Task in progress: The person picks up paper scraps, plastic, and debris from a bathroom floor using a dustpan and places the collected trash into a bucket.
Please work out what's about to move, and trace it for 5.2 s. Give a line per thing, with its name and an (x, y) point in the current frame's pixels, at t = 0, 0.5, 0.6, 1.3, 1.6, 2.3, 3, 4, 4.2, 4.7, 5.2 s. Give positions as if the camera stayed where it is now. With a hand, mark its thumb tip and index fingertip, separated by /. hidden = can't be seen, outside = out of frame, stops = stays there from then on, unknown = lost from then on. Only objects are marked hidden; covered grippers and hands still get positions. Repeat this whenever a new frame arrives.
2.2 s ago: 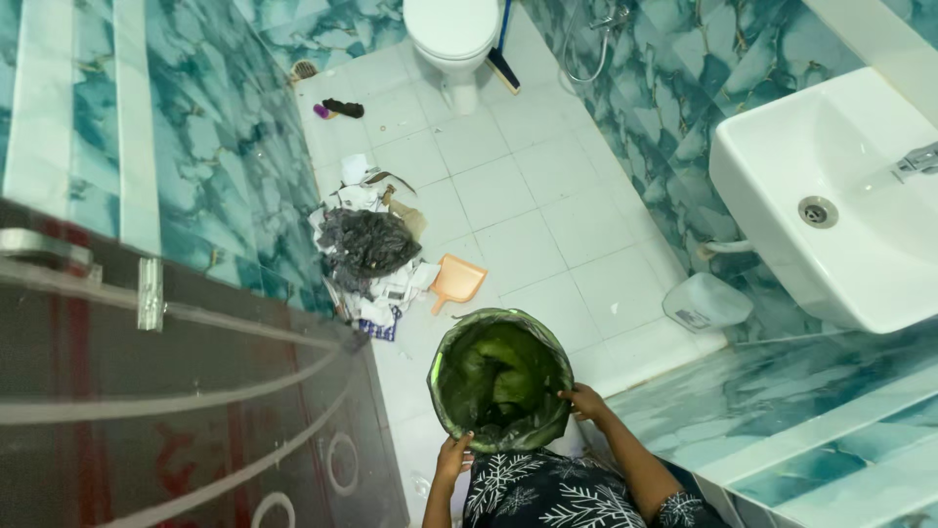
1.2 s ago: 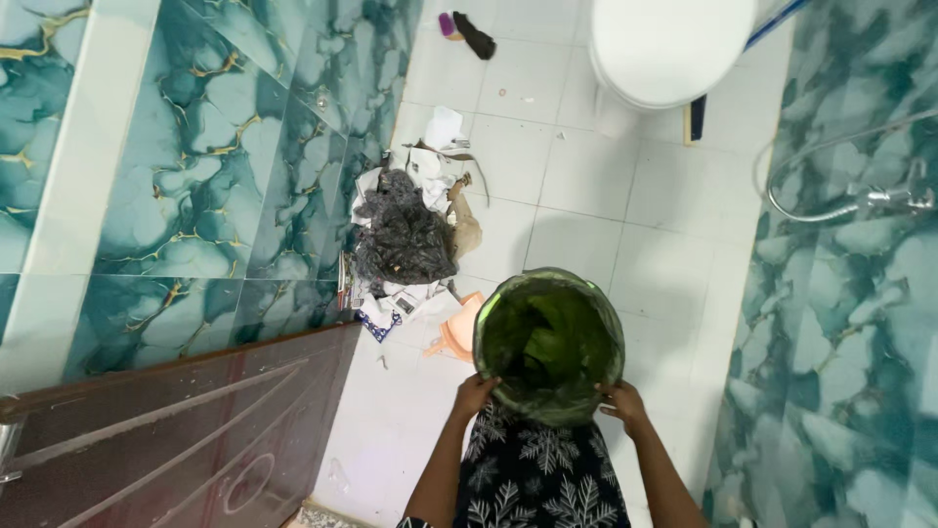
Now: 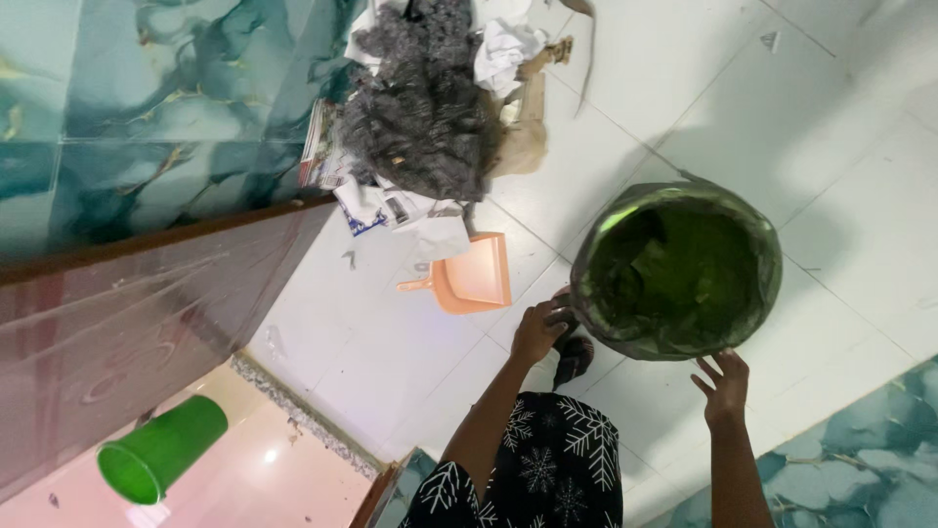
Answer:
orange dustpan: (471, 274) (471, 274) (471, 274) (380, 269) (349, 248) (358, 225) (359, 206) (367, 304) (383, 308) (435, 323) (492, 327)
white paper scraps: (435, 232) (435, 232) (435, 232) (435, 232) (435, 232) (435, 232) (396, 188) (497, 245) stops
small printed paper label: (400, 208) (400, 208) (400, 208) (400, 208) (400, 208) (400, 208) (365, 170) (580, 191) stops
blue patterned wrapper with white paper: (361, 208) (361, 208) (361, 208) (361, 208) (361, 208) (361, 208) (337, 176) (427, 195) stops
left hand: (563, 327)/(553, 305) (457, 347)/(440, 327) (454, 335)/(435, 311) (453, 340)/(454, 340) (430, 320)/(434, 319) (434, 296)/(437, 294) (433, 272)/(431, 266) (434, 381)/(436, 383) (443, 380)/(444, 385) (481, 400)/(483, 409) (521, 410)/(522, 409)
right hand: (729, 349)/(727, 344) (571, 395)/(566, 396) (540, 378)/(535, 380) (444, 329)/(445, 328) (423, 316)/(423, 310) (432, 289)/(433, 278) (426, 259)/(427, 248) (430, 377)/(431, 362) (439, 381)/(442, 367) (477, 397)/(483, 389) (523, 400)/(528, 390)

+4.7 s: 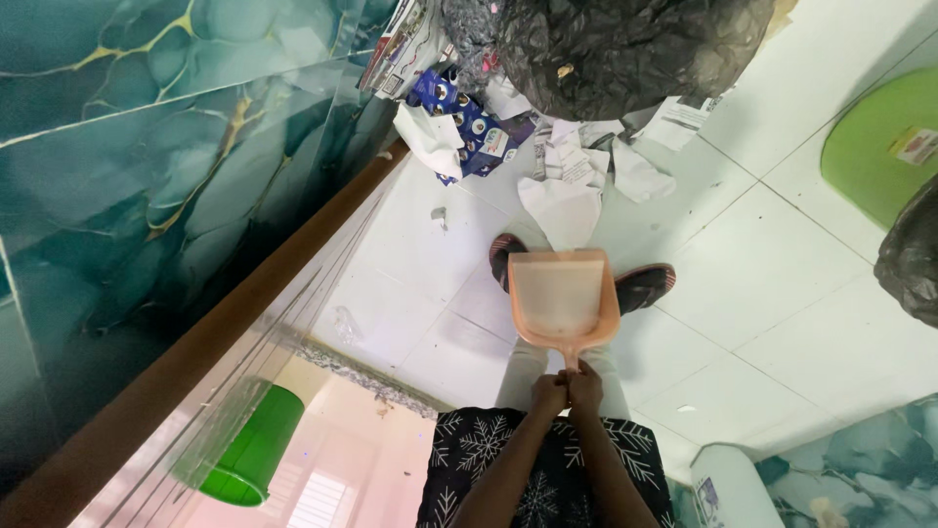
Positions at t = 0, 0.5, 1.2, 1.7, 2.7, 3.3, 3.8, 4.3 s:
orange dustpan: (561, 299) (617, 300) (632, 168) (636, 206) outside outside outside outside
white paper scraps: (577, 185) (577, 185) (576, 149) (584, 177) outside outside outside outside
left hand: (573, 377)/(574, 386) (621, 384)/(619, 381) (617, 246)/(620, 244) (625, 281)/(629, 273) (846, 495)/(841, 491) outside outside outside
right hand: (566, 373)/(569, 362) (620, 371)/(622, 358) (619, 229)/(615, 217) (623, 268)/(621, 251) (905, 481)/(891, 442) outside outside outside

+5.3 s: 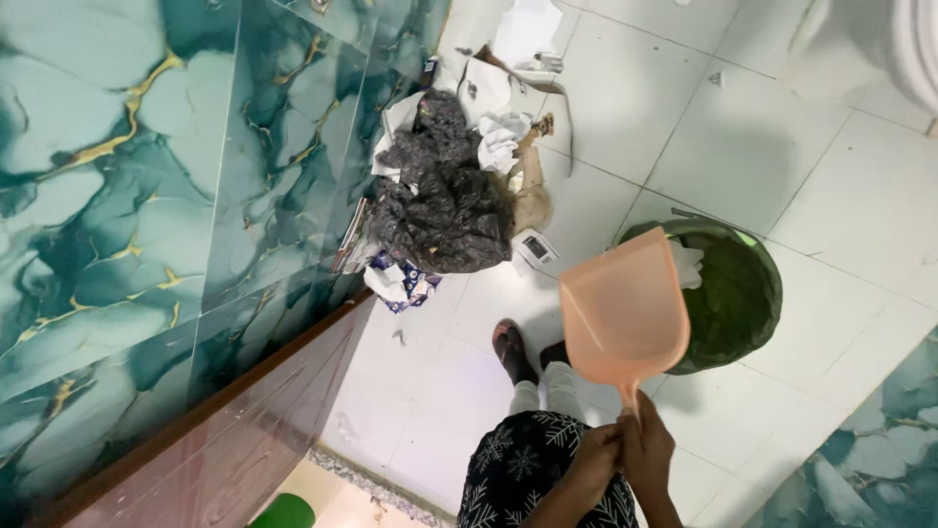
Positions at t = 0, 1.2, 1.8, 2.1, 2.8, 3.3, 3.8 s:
orange dustpan: (624, 311) (565, 242) (555, 252) (551, 258) (542, 284) (639, 331) (723, 361)
small printed paper label: (535, 249) (560, 232) (553, 243) (551, 256) (538, 280) (630, 323) (720, 354)
beige plastic bag: (532, 204) (532, 204) (551, 196) (542, 212) (522, 237) (655, 263) (744, 283)
left hand: (630, 438)/(643, 440) (586, 296)/(592, 296) (576, 314)/(579, 308) (576, 324)/(581, 320) (577, 362)/(582, 352) (626, 438)/(629, 433) (672, 470)/(679, 469)
right hand: (629, 414)/(634, 393) (582, 282)/(585, 270) (572, 297)/(573, 288) (573, 311)/(573, 299) (576, 347)/(575, 333) (633, 418)/(628, 404) (691, 450)/(696, 434)

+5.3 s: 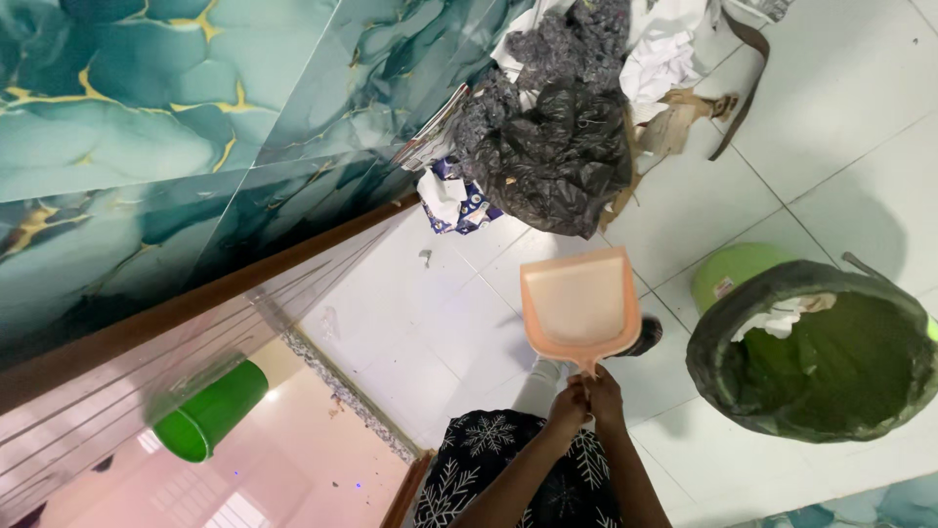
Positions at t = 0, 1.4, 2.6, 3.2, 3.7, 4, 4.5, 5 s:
orange dustpan: (579, 305) (589, 160) (753, 477) (830, 474) (790, 392) (816, 458) (801, 396) (796, 391)
black plastic bag: (554, 158) (519, 130) (797, 391) (933, 379) (845, 345) (841, 344) (893, 361) outside
left hand: (593, 399)/(596, 391) (579, 257)/(579, 246) outside outside (669, 443)/(675, 456) (674, 520)/(682, 525) (665, 457)/(672, 463) (675, 459)/(679, 464)
right hand: (585, 369)/(582, 362) (572, 236)/(565, 221) (673, 524)/(666, 513) outside/(750, 527) (724, 439)/(736, 432) (729, 515)/(736, 506) (719, 448)/(734, 443) (734, 447)/(744, 438)

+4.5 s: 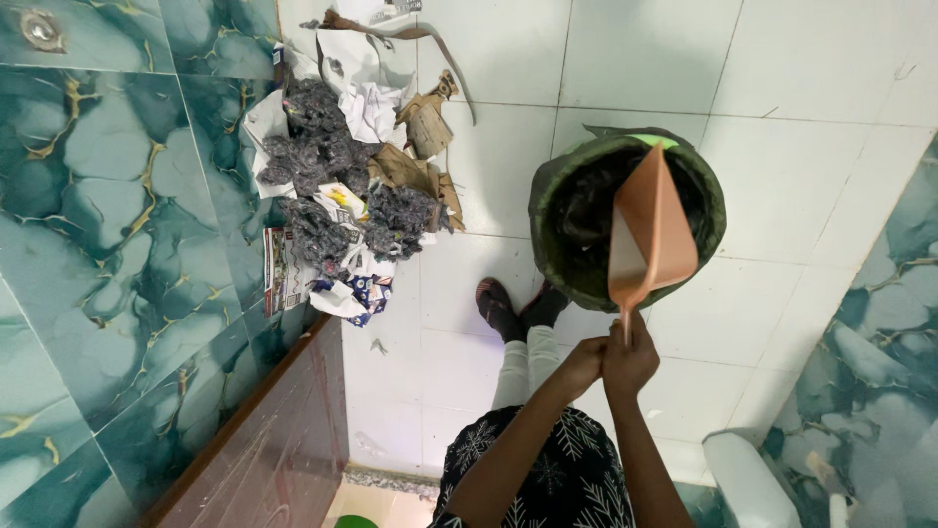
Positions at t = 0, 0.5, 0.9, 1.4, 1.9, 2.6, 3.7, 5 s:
orange dustpan: (651, 227) (643, 227) (632, 233) (670, 238) (651, 208) (644, 182) (502, 266) (471, 202)
black plastic bag: (598, 198) (599, 195) (624, 194) (624, 194) (624, 194) (624, 194) hidden hidden
left hand: (615, 353)/(627, 351) (622, 348)/(633, 346) (612, 354)/(629, 346) (595, 375)/(605, 366) (575, 363)/(583, 355) (574, 368)/(584, 358) (541, 325)/(544, 316) (507, 228)/(505, 227)
right hand: (618, 325)/(630, 309) (623, 317)/(631, 300) (617, 326)/(626, 309) (683, 305)/(688, 296) (657, 248)/(666, 242) (657, 225)/(661, 218) (552, 331)/(546, 321) (496, 234)/(487, 225)

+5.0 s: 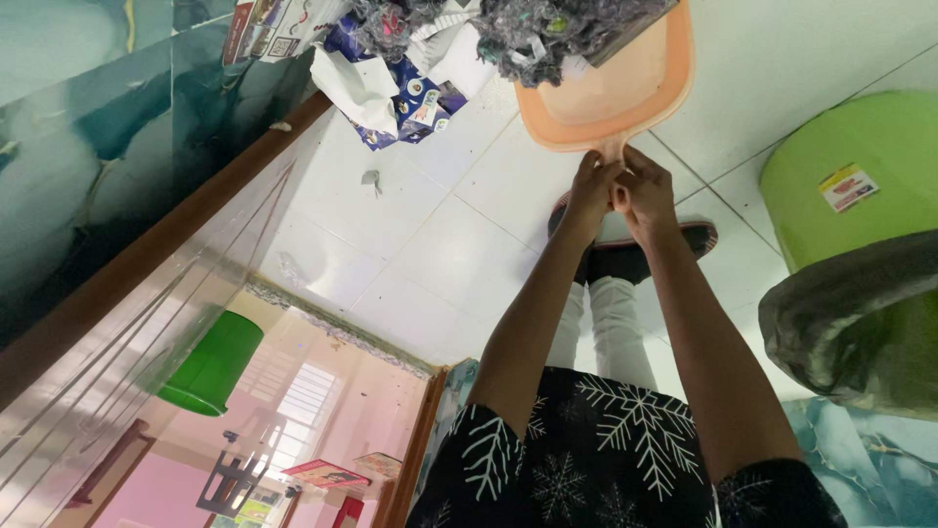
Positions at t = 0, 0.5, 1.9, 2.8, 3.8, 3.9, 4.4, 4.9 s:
orange dustpan: (608, 85) (601, 84) (392, 132) (439, 187) (808, 391) (816, 395) (846, 357) outside
blue patterned wrapper with white paper: (387, 95) (387, 95) (271, 101) (331, 135) outside outside outside outside
left hand: (619, 165)/(614, 159) (614, 182)/(606, 169) (437, 192)/(439, 189) (481, 248)/(468, 223) (728, 472)/(721, 453) (729, 468)/(722, 448) (745, 461)/(741, 439) (808, 355)/(809, 363)
right hand: (613, 172)/(609, 145) (611, 194)/(608, 178) (435, 201)/(423, 191) (490, 252)/(485, 246) (732, 478)/(739, 466) (735, 481)/(740, 457) (738, 466)/(736, 442) (851, 390)/(861, 370)

